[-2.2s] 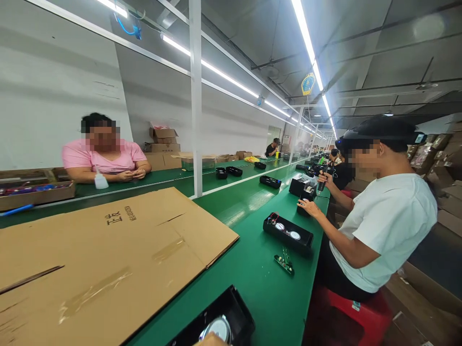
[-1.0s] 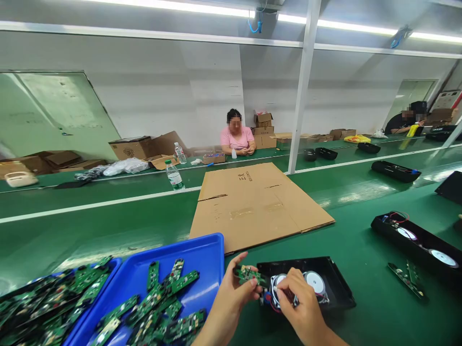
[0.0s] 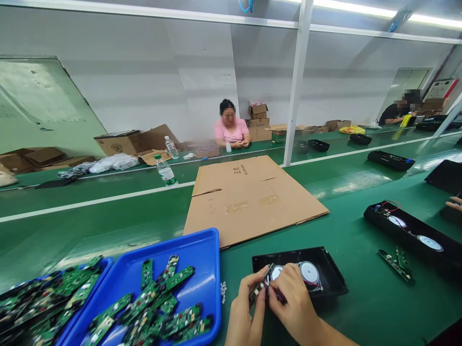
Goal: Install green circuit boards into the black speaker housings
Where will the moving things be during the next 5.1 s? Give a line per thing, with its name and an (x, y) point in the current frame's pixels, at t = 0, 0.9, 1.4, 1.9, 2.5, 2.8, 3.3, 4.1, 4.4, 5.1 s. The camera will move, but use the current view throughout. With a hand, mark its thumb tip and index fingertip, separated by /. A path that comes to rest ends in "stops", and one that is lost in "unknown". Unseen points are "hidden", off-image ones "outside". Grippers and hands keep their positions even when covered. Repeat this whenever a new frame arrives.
black speaker housing: (299, 275) (299, 275) (299, 275) (299, 275) (297, 278) (295, 278) (293, 272) (287, 262) stops
green circuit board: (261, 284) (266, 281) (266, 282) (264, 279) (256, 284) (257, 295) (276, 302) (267, 266) (269, 262) (270, 262)
left hand: (266, 287)/(264, 280) (262, 290)/(269, 283) (263, 293)/(270, 285) (260, 282)/(264, 280) (255, 288)/(255, 264) (258, 318)/(263, 286) (284, 302)/(277, 292) (269, 262)/(257, 257) (271, 256)/(261, 252) (268, 261)/(271, 254)
right hand: (274, 283)/(272, 296) (271, 288)/(273, 284) (271, 285)/(271, 271) (270, 297)/(269, 259) (294, 274)/(290, 275) (301, 272)/(296, 277) (287, 276)/(282, 275) (282, 259)/(277, 258) (280, 259)/(278, 263) (278, 267)/(276, 274)

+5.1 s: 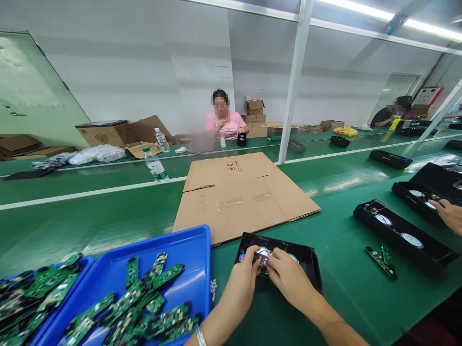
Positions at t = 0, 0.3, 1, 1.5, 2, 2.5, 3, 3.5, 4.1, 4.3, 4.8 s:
left hand: (260, 260)/(262, 252) (260, 263)/(262, 247) (256, 264)/(265, 258) (257, 263)/(261, 256) (258, 259)/(255, 246) (256, 260)/(255, 248) (256, 261)/(256, 249) (255, 262)/(259, 252) (258, 268)/(266, 258) stops
right hand: (269, 265)/(267, 271) (271, 267)/(268, 271) (268, 267)/(268, 267) (270, 267)/(266, 257) (277, 255)/(275, 262) (271, 263)/(259, 264) (272, 260)/(264, 264) (272, 260)/(270, 269) (272, 261)/(271, 273) (273, 261)/(270, 269) (274, 265)/(263, 250)

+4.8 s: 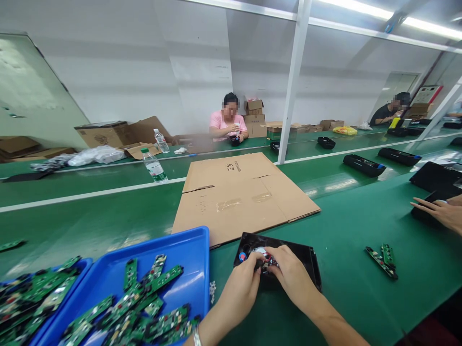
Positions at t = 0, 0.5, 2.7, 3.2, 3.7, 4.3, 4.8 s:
right hand: (274, 266)/(263, 251) (272, 268)/(265, 258) (337, 206)/(344, 195) unknown

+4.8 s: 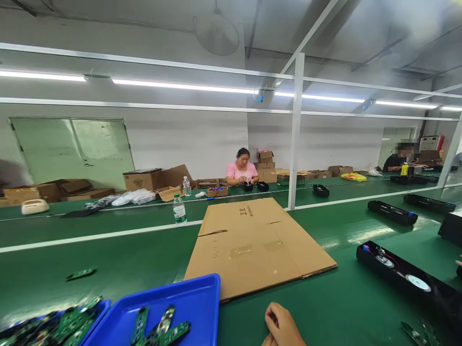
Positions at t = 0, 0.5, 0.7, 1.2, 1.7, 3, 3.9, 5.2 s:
black speaker housing: (248, 186) (248, 186) (248, 186) (248, 186) (248, 186) (248, 186) (248, 186) (266, 230)
right hand: (266, 320)/(269, 324) (273, 301)/(272, 317) (279, 293)/(276, 306) (269, 313)/(268, 320) (268, 314)/(268, 322) (267, 321)/(268, 334) (264, 324)/(267, 340) (270, 246)/(268, 240)

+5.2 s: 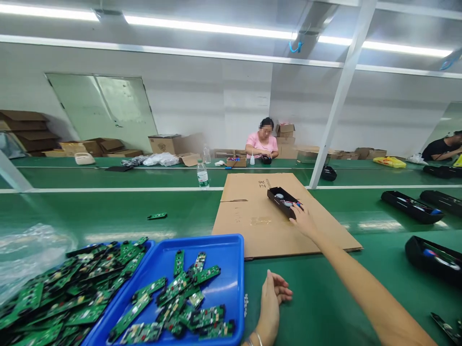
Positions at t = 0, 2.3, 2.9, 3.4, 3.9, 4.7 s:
black speaker housing: (285, 203) hidden (313, 314) stops
green circuit board: (157, 216) hidden (219, 213) (285, 280) (291, 294) (298, 285)

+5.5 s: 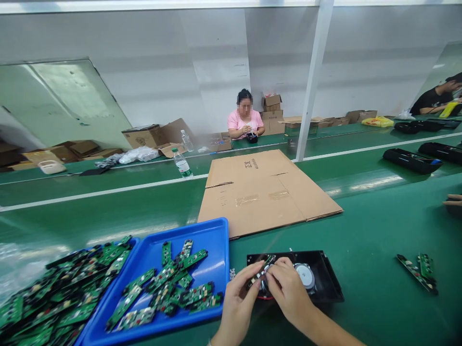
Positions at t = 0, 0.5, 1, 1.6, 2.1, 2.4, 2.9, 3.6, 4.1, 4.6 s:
green circuit board: (261, 270) (245, 269) (276, 321) (267, 273) (266, 279) (267, 280) (268, 282) stops
left hand: (261, 278)/(262, 268) (247, 283)/(246, 261) (282, 323)/(278, 302) (272, 273)/(272, 261) (270, 278)/(269, 265) (271, 278)/(270, 265) (272, 280)/(273, 264) (272, 280)/(274, 265) stops
right hand: (268, 271)/(270, 287) (279, 266)/(275, 276) (290, 272)/(287, 264) (289, 259)/(284, 264) (282, 270)/(283, 277) (283, 271)/(284, 279) (283, 270)/(286, 280) (282, 271)/(286, 281) (283, 271)/(286, 282) (280, 274)/(283, 283)

